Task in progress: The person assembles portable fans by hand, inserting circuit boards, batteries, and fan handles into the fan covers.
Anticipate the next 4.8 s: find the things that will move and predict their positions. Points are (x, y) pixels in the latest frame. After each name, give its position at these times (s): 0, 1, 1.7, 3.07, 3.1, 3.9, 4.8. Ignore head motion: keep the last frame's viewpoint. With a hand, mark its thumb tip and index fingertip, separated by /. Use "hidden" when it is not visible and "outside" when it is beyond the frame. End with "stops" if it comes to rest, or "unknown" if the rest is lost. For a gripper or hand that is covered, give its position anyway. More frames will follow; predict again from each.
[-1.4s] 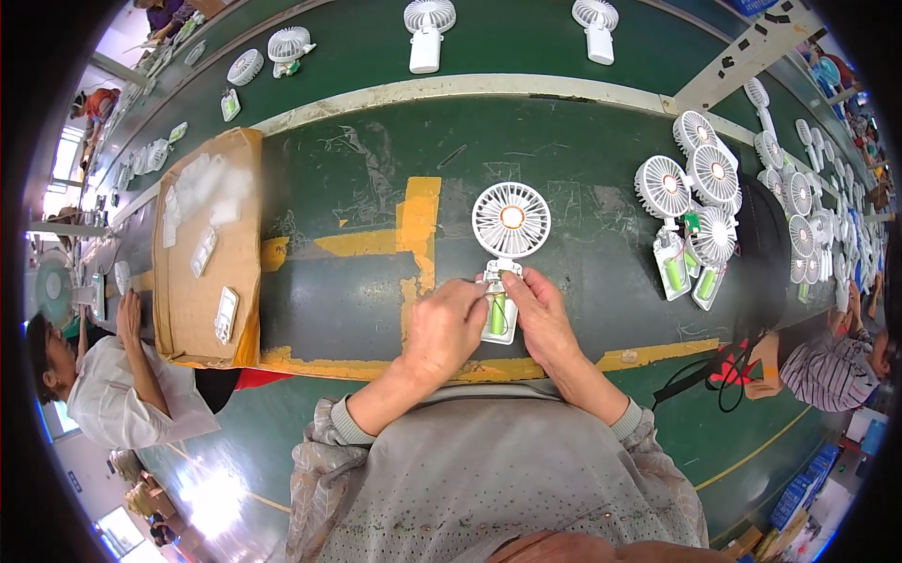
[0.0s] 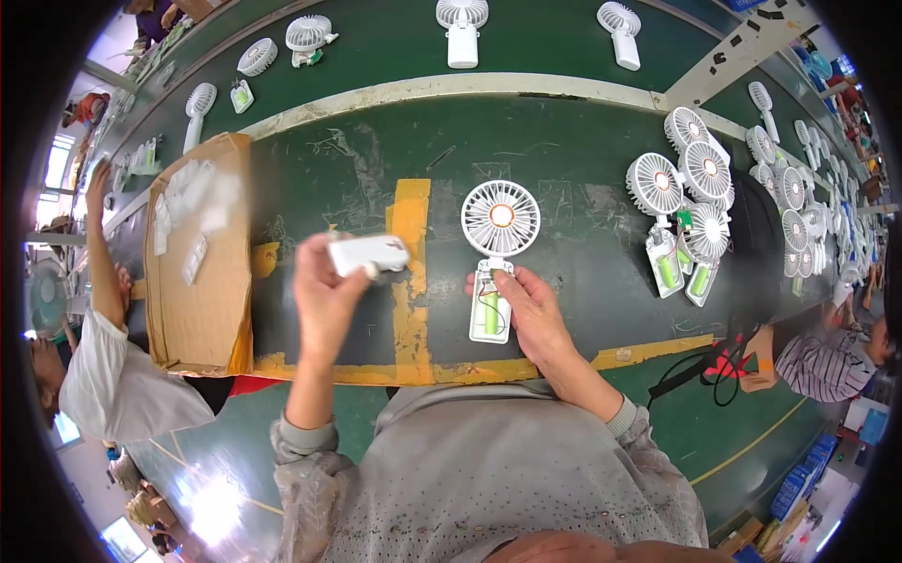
white handheld fan: (498, 253) (497, 247) (492, 250) (520, 250) (517, 248) (548, 18) (548, 18)
white handheld fan: (309, 38) (309, 38) (309, 38) (309, 38) (309, 38) (309, 38) (451, 172)
white plastic handle cover: (369, 255) (485, 302) (484, 303) (494, 303) (493, 300) (563, 44) (563, 44)
left hand: (360, 270)/(334, 237) (484, 335)/(451, 276) (491, 341)/(452, 278) (494, 327)/(484, 311) (493, 323)/(484, 309) (382, 131)/(380, 125) (170, 274)/(260, 250)
right hand: (499, 275)/(482, 273) (501, 308)/(476, 269) (492, 316)/(473, 269) (505, 291)/(492, 261) (502, 289)/(490, 259) (474, 32)/(494, 29) (506, 174)/(502, 184)

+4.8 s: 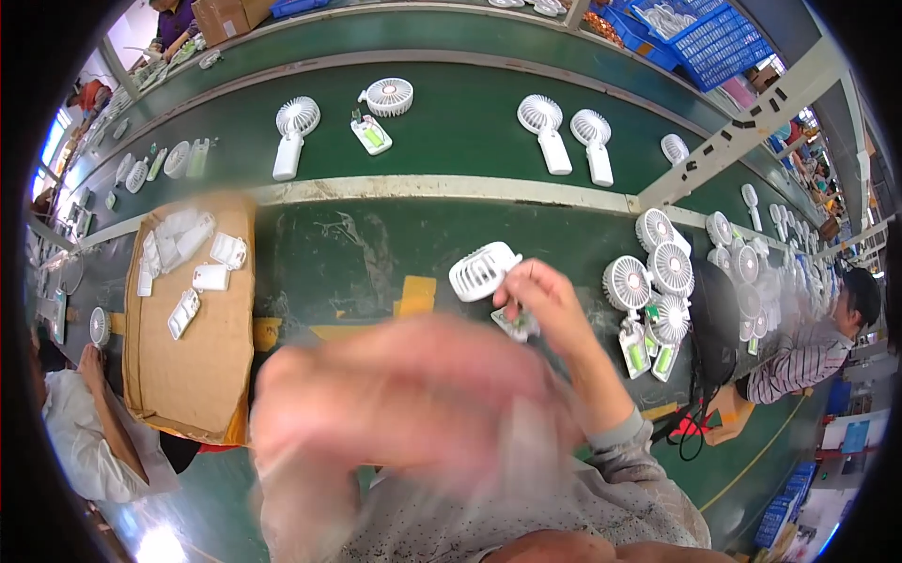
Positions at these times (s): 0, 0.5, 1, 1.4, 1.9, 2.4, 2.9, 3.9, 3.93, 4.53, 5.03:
white handheld fan: (493, 284) (529, 339) (539, 334) (536, 332) (506, 333) (480, 344) (492, 360) (526, 351) (523, 346) stops
right hand: (520, 282)/(516, 290) (523, 372)/(523, 359) (536, 366)/(539, 355) (538, 351)/(533, 338) (513, 366)/(509, 336) (500, 376)/(505, 354) (528, 348)/(511, 367) (507, 375)/(492, 369) (508, 370)/(494, 364) (500, 358)/(484, 361) (512, 354)/(486, 361)

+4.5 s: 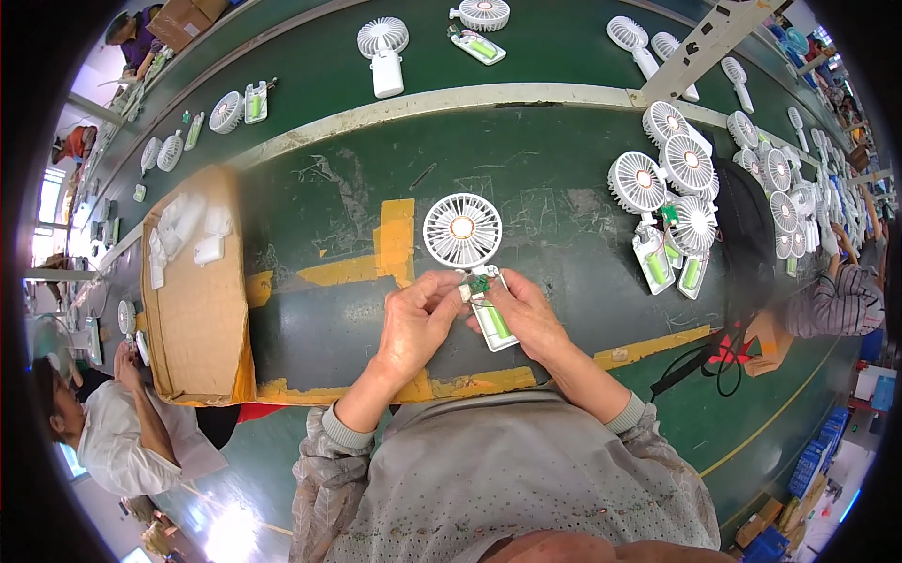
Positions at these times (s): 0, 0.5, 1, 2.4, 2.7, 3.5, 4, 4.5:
left hand: (460, 294)/(461, 280) (458, 298)/(460, 283) (453, 302)/(457, 295) (455, 308)/(461, 289) (458, 318)/(472, 287) (457, 304)/(465, 281) (485, 318)/(482, 311) (457, 310)/(453, 310)
right hand: (486, 280)/(472, 284) (498, 273)/(473, 284) (502, 265)/(475, 280) (493, 280)/(471, 286) (478, 309)/(467, 284) (476, 277)/(468, 289) stops

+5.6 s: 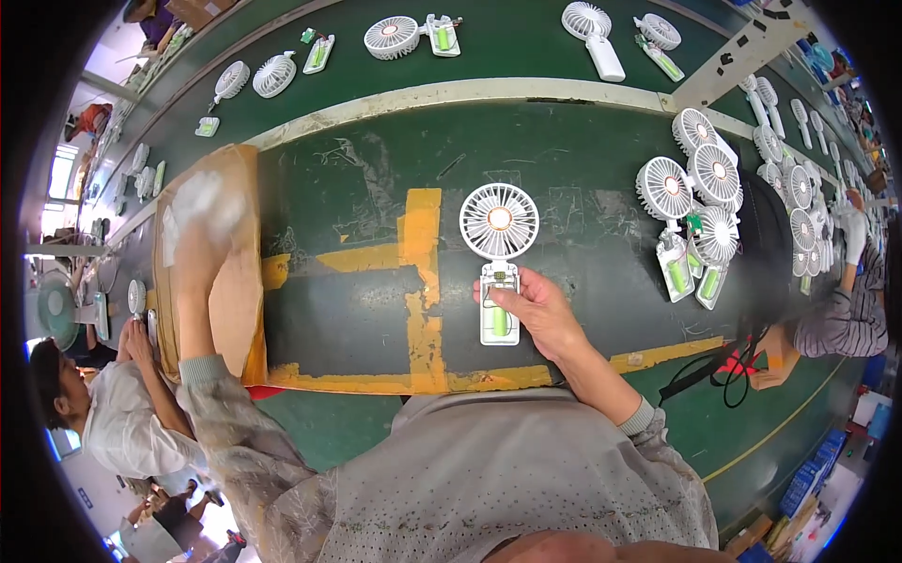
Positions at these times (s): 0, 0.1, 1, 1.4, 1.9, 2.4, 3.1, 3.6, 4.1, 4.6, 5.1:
white handheld fan: (499, 255) (498, 256) (497, 257) (493, 259) (488, 263) (498, 264) (524, 265) (623, 42) (637, 40) stops
white handheld fan: (409, 37) (409, 37) (409, 37) (409, 37) (409, 37) (409, 37) (409, 37) (409, 37) (540, 26) (510, 74) (500, 226)
white plastic handle cover: hidden hidden (436, 301) (485, 310) (486, 313) (493, 312) (503, 318) (624, 69) (638, 60) stops
left hand: (223, 232)/(209, 214) (221, 226)/(214, 224) (439, 332)/(410, 305) (488, 339)/(454, 287) (490, 347)/(458, 300) (494, 348)/(471, 299) (504, 338)/(487, 326) (490, 288)/(488, 274) (490, 291)/(489, 281) (457, 261)/(457, 252) (481, 202)/(457, 144)
right hand: (495, 293)/(486, 277) (493, 294)/(485, 278) (494, 299)/(486, 271) (501, 318)/(482, 273) (501, 328)/(479, 274) (488, 301)/(480, 283) (511, 303)/(497, 274) (611, 80)/(635, 60) (556, 50)/(575, 37) (533, 142)/(528, 109) (565, 335)/(554, 298)

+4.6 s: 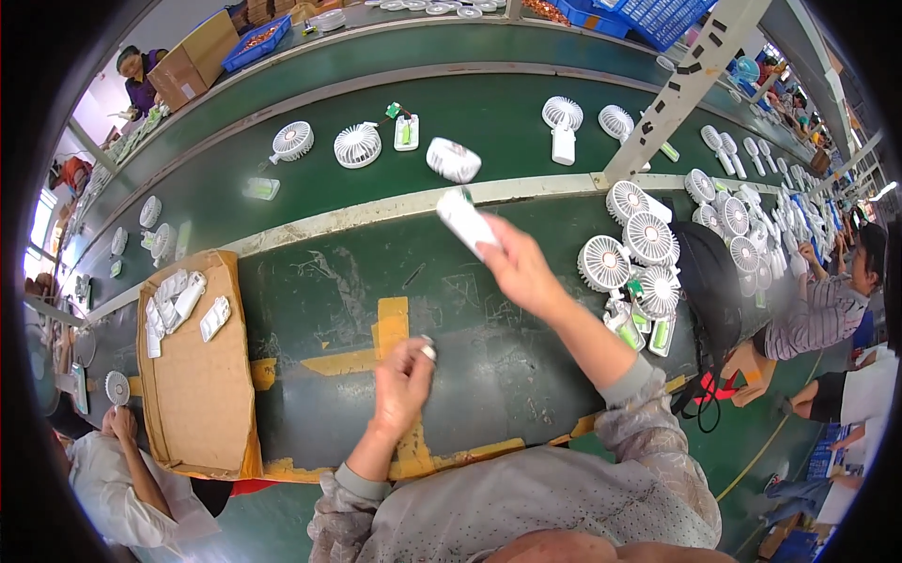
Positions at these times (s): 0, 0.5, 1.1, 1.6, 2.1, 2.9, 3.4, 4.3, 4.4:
white handheld fan: (458, 186) (467, 337) (448, 345) (457, 370) (476, 380) (465, 375) (469, 355) (477, 349) (477, 349)
left hand: (427, 356)/(427, 348) (443, 302)/(418, 253) (408, 347)/(381, 314) (430, 350)/(414, 304) (465, 359)/(460, 320) (445, 348)/(437, 309) (482, 392)/(475, 381) (461, 383)/(462, 371) (458, 382)/(459, 371)
right hand: (482, 245)/(475, 215) (533, 407)/(517, 377) (508, 379)/(513, 357) (495, 361)/(478, 378) (495, 400)/(493, 402) (474, 393)/(466, 406) (470, 385)/(476, 383) (481, 368)/(473, 377) (481, 369)/(471, 375)

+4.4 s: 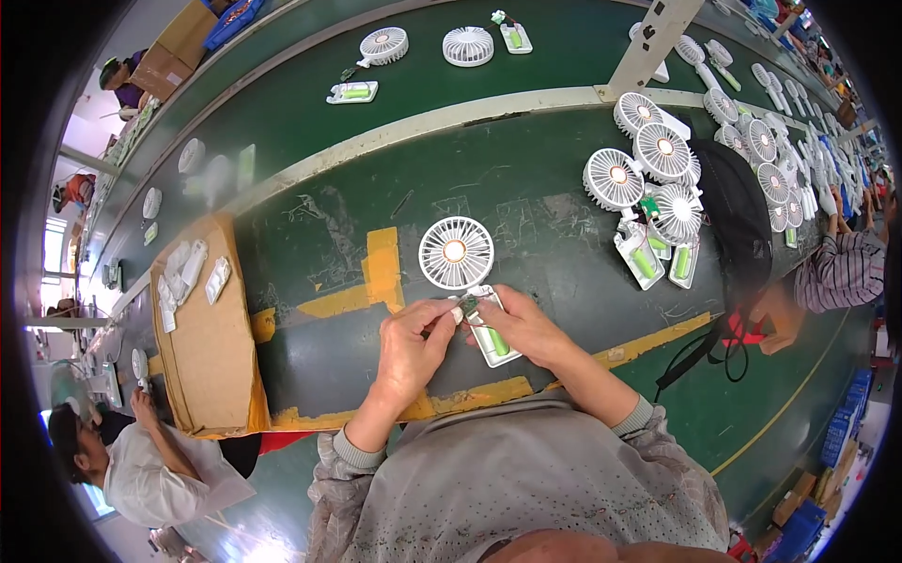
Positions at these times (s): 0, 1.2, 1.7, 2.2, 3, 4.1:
right hand: (481, 301)/(472, 308) (494, 279)/(467, 295) (489, 285)/(470, 293) (486, 289)/(470, 295) (490, 286)/(470, 297) (487, 294)/(470, 301)

